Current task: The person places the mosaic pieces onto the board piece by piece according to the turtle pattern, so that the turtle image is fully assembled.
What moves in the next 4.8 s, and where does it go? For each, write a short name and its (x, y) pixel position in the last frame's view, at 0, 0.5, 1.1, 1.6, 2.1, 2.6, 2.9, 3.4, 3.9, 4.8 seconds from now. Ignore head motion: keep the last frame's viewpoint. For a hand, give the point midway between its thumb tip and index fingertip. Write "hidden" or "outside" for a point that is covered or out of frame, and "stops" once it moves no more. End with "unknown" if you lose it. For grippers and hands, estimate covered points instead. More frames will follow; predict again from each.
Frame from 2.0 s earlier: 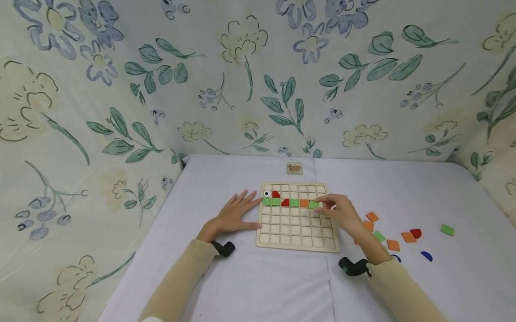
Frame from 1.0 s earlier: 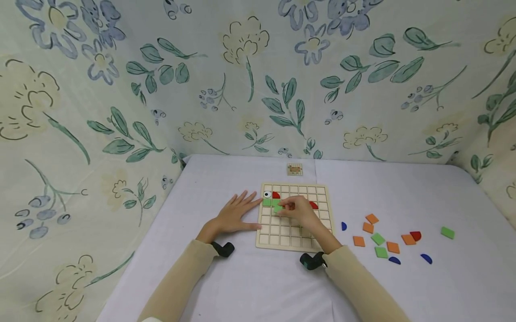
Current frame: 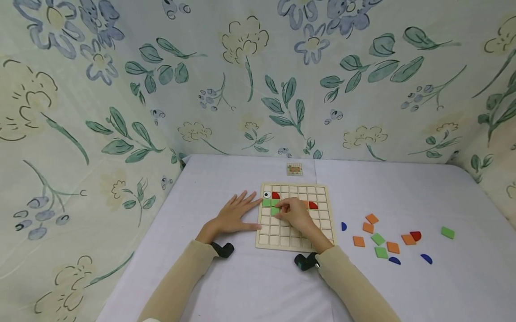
orange square tile: (359, 241) (359, 241) (359, 241) (359, 241) (359, 241) (359, 241) (359, 240) (358, 241) (351, 232) (312, 217)
right hand: (278, 212) (279, 212) (297, 212) (329, 220) (357, 232) (363, 241) (363, 243) (364, 244) (355, 235) (317, 220)

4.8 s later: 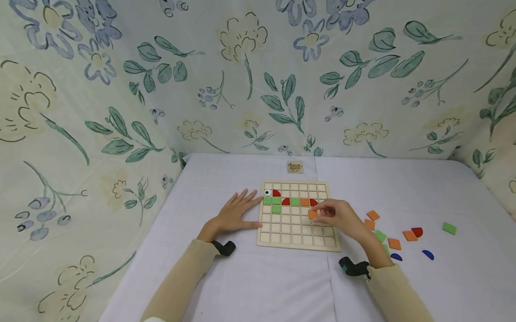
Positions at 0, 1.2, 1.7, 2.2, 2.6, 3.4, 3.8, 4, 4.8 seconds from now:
orange square tile: (313, 215) (286, 209) stops
right hand: (318, 217) (289, 210) (289, 211) (289, 211) (291, 208) (343, 200) (362, 204) (367, 205) (378, 213)

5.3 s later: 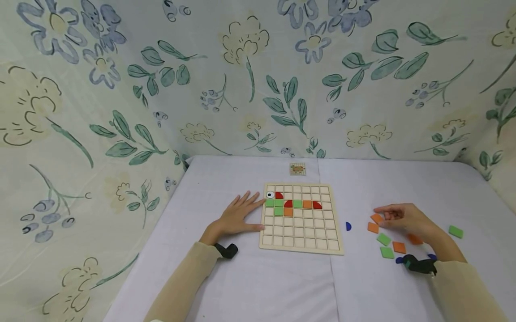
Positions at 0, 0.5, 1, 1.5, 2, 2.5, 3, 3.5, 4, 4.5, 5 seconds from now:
orange square tile: (377, 218) (376, 219) (375, 218) (374, 212) (353, 208) (327, 209) (305, 212) (298, 212) stops
right hand: (382, 219) (382, 221) (382, 221) (381, 215) (360, 211) (333, 211) (311, 213) (304, 214) (303, 214) (306, 213) (329, 216)

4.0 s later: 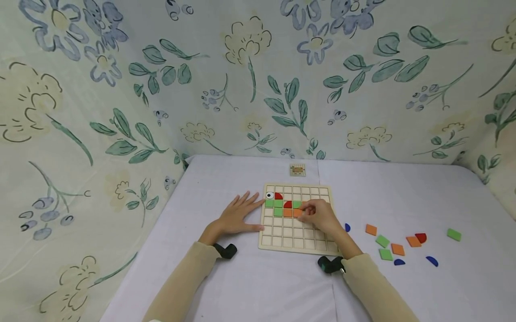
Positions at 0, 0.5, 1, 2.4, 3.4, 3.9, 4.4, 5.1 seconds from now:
green square tile: (385, 254) (385, 254) hidden (386, 252) (387, 254) (386, 254) (385, 254) (373, 235)
right hand: (303, 214) (305, 214) (328, 217) (393, 253) (392, 257) (392, 257) (392, 258) (380, 238)

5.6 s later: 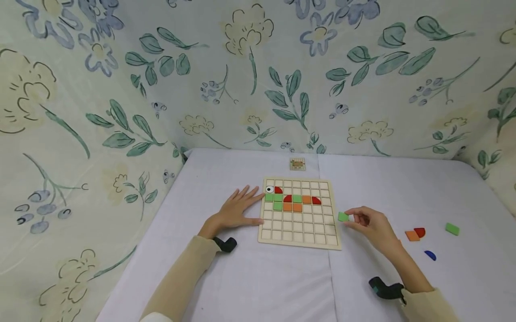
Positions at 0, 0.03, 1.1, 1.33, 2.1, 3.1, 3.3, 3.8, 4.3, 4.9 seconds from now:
green square tile: (343, 216) (342, 216) (308, 206) stops
right hand: (350, 220) (348, 220) (314, 208) (313, 209) (313, 210) (356, 212) (365, 216) (375, 225) stops

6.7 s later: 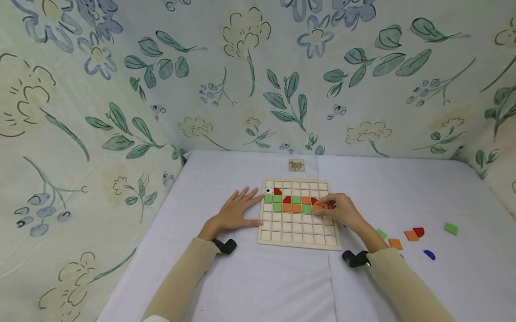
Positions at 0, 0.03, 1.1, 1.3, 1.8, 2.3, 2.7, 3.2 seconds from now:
right hand: (321, 210) (321, 210) (320, 211) (320, 210) (331, 208) (347, 214) (351, 222) (351, 225)

